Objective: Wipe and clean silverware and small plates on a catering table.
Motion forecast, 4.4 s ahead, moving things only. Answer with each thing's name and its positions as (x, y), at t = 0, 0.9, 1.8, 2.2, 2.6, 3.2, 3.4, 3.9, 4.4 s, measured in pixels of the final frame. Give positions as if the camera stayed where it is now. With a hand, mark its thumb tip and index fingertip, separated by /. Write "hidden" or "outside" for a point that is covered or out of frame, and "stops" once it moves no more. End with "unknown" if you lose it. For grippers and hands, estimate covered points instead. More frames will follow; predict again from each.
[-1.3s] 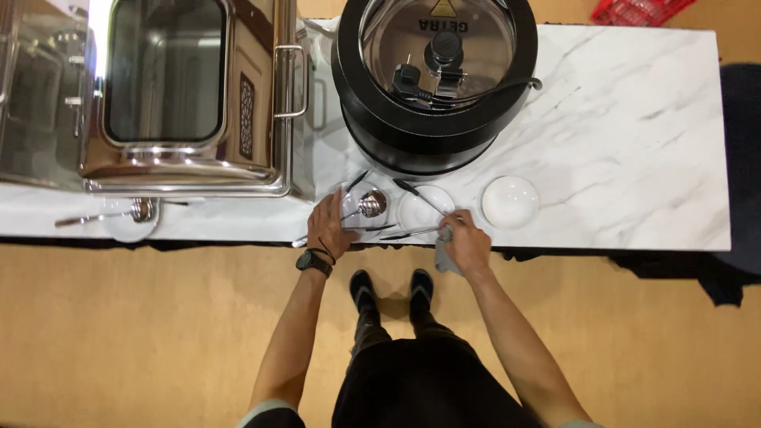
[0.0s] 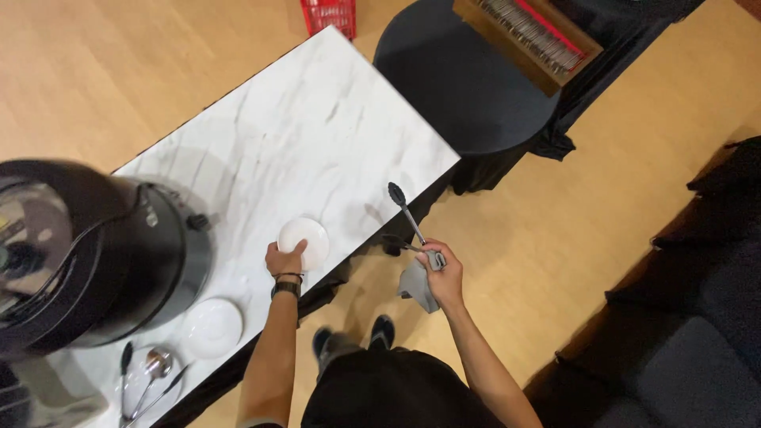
black-tipped metal tongs: (414, 232) (457, 125) (381, 210) (370, 216) (357, 225) (333, 289) (325, 339) outside outside
grey cloth: (416, 285) (487, 163) (434, 228) (422, 236) (414, 244) (394, 287) (379, 327) outside outside
small white plate: (302, 244) (407, 171) (312, 286) (303, 276) (306, 276) (338, 329) (334, 387) outside outside
small white plate: (212, 328) (212, 328) (212, 328) (212, 328) (300, 266) hidden hidden hidden hidden
left hand: (306, 241)/(284, 244) (393, 173)/(386, 176) (304, 301)/(306, 313) (302, 287)/(302, 302) (298, 289)/(306, 302) (331, 348)/(326, 339) (331, 408)/(325, 394) outside outside
right hand: (418, 255)/(423, 249) (471, 141)/(473, 133) (408, 213)/(405, 210) (395, 221)/(392, 216) (383, 228)/(380, 223) (362, 283)/(355, 280) (345, 330)/(337, 328) outside outside

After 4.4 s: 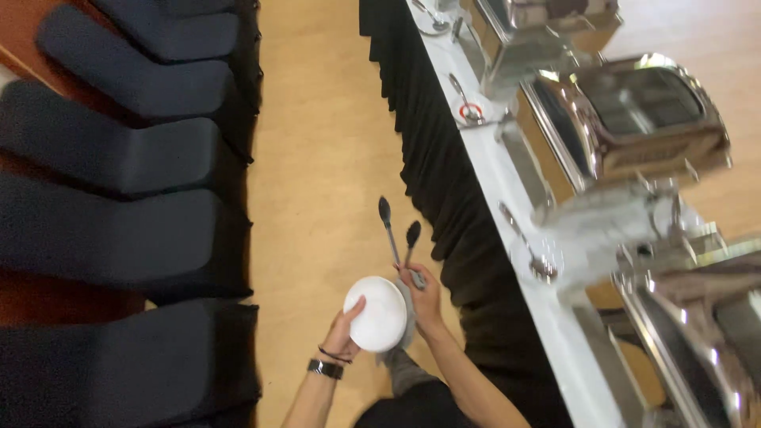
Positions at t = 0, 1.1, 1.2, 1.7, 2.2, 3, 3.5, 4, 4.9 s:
black-tipped metal tongs: (402, 246) (381, 73) (386, 64) outside outside outside outside outside outside
grey cloth: (404, 323) (331, 77) (334, 63) outside outside outside outside outside outside
small white plate: (375, 314) (316, 97) (322, 82) outside outside outside outside outside outside
left hand: (361, 296)/(375, 294) (307, 87)/(317, 94) (314, 73)/(322, 81) outside/(336, 0) outside outside outside outside outside
right hand: (403, 270)/(399, 266) (363, 85)/(365, 77) (366, 79)/(370, 81) outside outside outside outside outside outside

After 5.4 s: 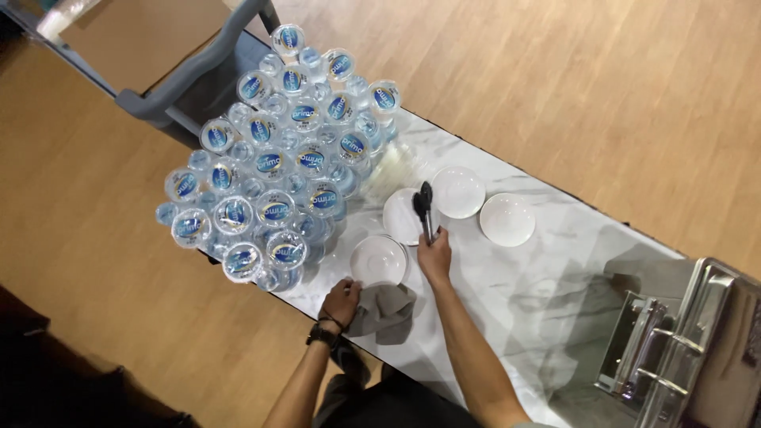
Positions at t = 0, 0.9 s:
grey cloth: (382, 308) (367, 317)
left hand: (359, 280)/(354, 283) (338, 271)/(345, 279)

